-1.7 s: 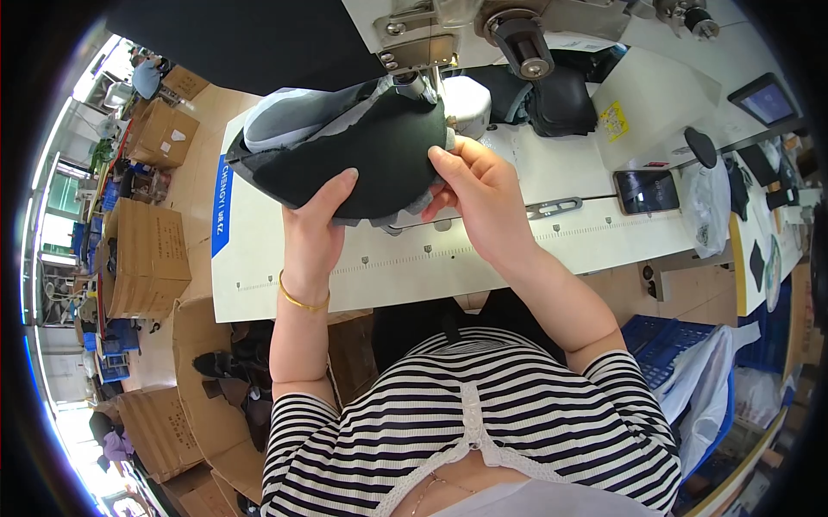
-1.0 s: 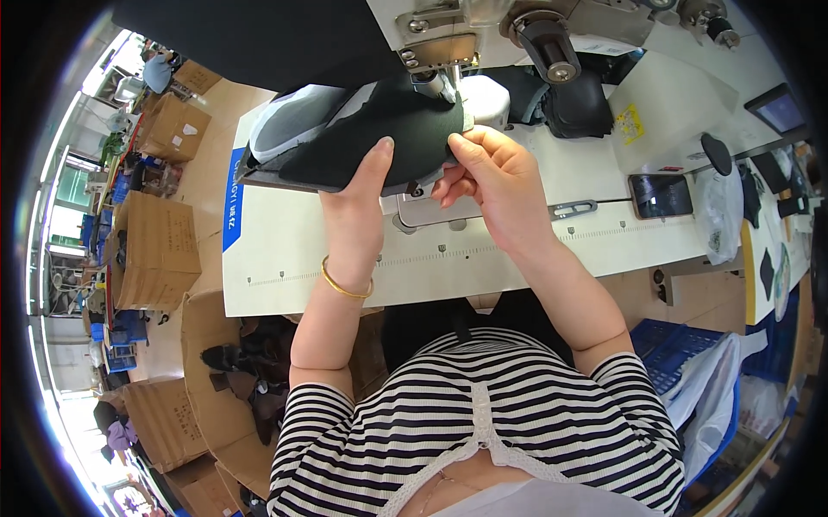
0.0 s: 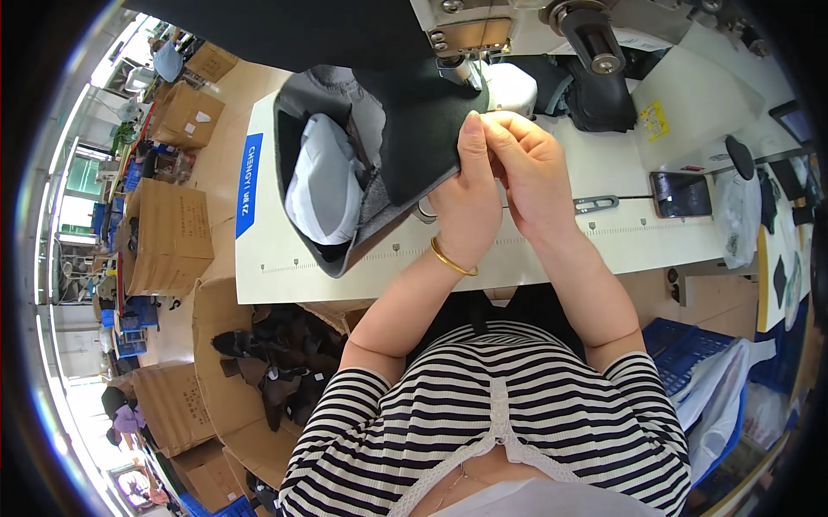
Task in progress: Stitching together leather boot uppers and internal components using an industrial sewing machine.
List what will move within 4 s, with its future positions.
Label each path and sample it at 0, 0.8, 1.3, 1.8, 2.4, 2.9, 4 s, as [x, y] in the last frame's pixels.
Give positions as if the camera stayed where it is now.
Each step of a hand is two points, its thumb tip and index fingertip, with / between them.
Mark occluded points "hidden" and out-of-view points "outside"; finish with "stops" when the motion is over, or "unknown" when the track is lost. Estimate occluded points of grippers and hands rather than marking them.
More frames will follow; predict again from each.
brown leather boot upper with black toe lining: [369, 155] [374, 155] [373, 165] [375, 164] [375, 153] [379, 150] [296, 63]
left hand: [469, 123]/[481, 126] [289, 85]/[311, 83] [272, 104]/[288, 98] [263, 121]/[278, 113] [252, 132]/[271, 115] [254, 125]/[273, 110] [249, 5]/[239, 1]
right hand: [489, 119]/[479, 138] [450, 157]/[441, 158] [467, 140]/[451, 138] [476, 143]/[460, 144] [487, 144]/[469, 143] [496, 137]/[482, 137] [472, 222]/[452, 219]

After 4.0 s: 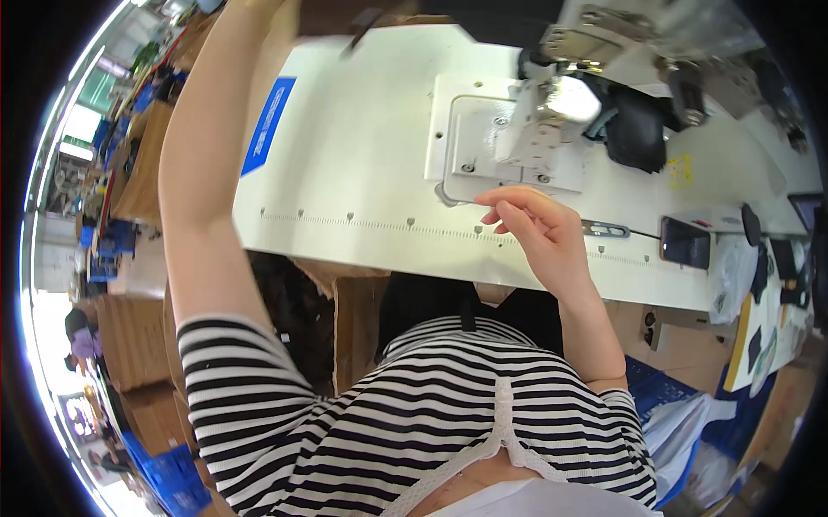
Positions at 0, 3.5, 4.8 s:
brown leather boot upper with black toe lining: hidden [361, 317] [309, 174]
left hand: outside [371, 314]/[375, 317] [239, 111]/[244, 96]

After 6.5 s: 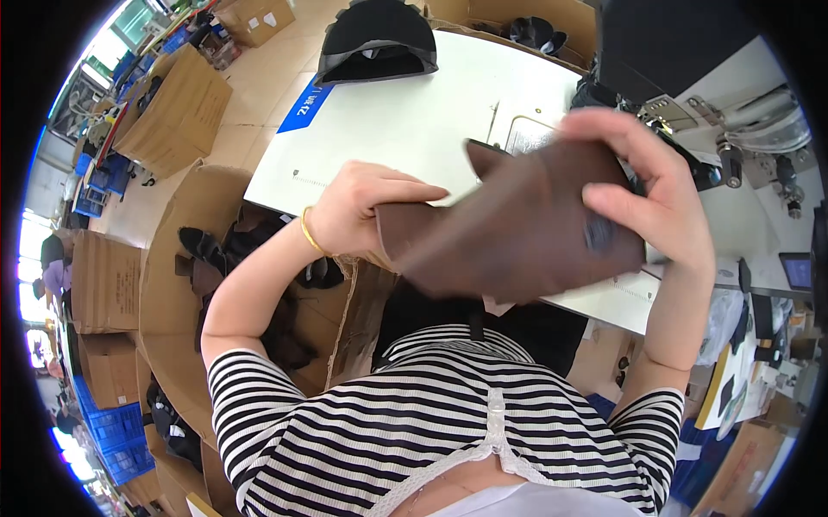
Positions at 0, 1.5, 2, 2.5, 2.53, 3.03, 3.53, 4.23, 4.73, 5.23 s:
brown leather boot upper with black toe lining: [517, 222] [516, 148] [523, 142] [521, 139] [521, 138] [530, 125] [541, 127] [556, 129] [557, 123] [553, 106]
left hand: [418, 233]/[444, 205] [492, 199]/[503, 183] [497, 192]/[508, 168] [505, 195]/[514, 175] [505, 191]/[514, 171] [485, 169]/[519, 148] [508, 151]/[532, 136] [523, 157]/[541, 124] [534, 149]/[550, 118] [535, 130]/[546, 106]
right hand: [597, 212]/[588, 141] [581, 202]/[568, 197] [573, 158]/[579, 157] [603, 171]/[585, 177] [598, 180]/[579, 178] [598, 178]/[581, 165] [597, 175]/[578, 166] [605, 195]/[587, 182] [609, 181]/[587, 172] [617, 160]/[591, 160]

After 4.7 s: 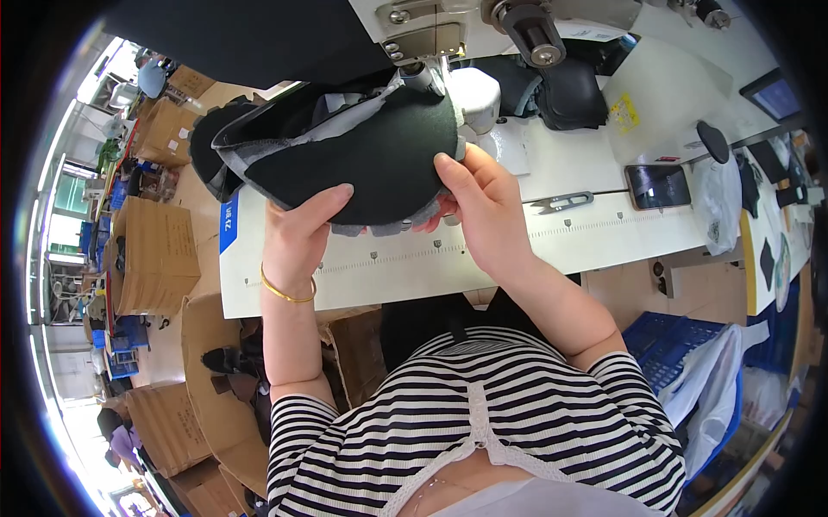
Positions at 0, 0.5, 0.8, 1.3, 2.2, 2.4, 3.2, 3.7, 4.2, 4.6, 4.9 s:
brown leather boot upper with black toe lining: [347, 150] [339, 134] [335, 135] [336, 133] [348, 157] [353, 165] [348, 173] [345, 164] [345, 161] [345, 157] [346, 154]
left hand: [341, 193]/[342, 150] [341, 168]/[343, 133] [358, 158]/[344, 114] [378, 146]/[366, 125] [432, 137]/[435, 127] [451, 223]/[449, 196] [238, 120]/[245, 118] [227, 141]/[233, 138] [225, 146]/[230, 148] [224, 142]/[229, 144] [226, 136]/[231, 138]
right hand: [443, 159]/[420, 164] [439, 130]/[418, 148] [441, 129]/[420, 149] [445, 125]/[427, 146] [444, 125]/[425, 134] [448, 129]/[430, 148] [430, 155]/[414, 145] [440, 160]/[424, 144] [456, 151]/[434, 141] [454, 156]/[443, 137] [454, 155]/[447, 130]

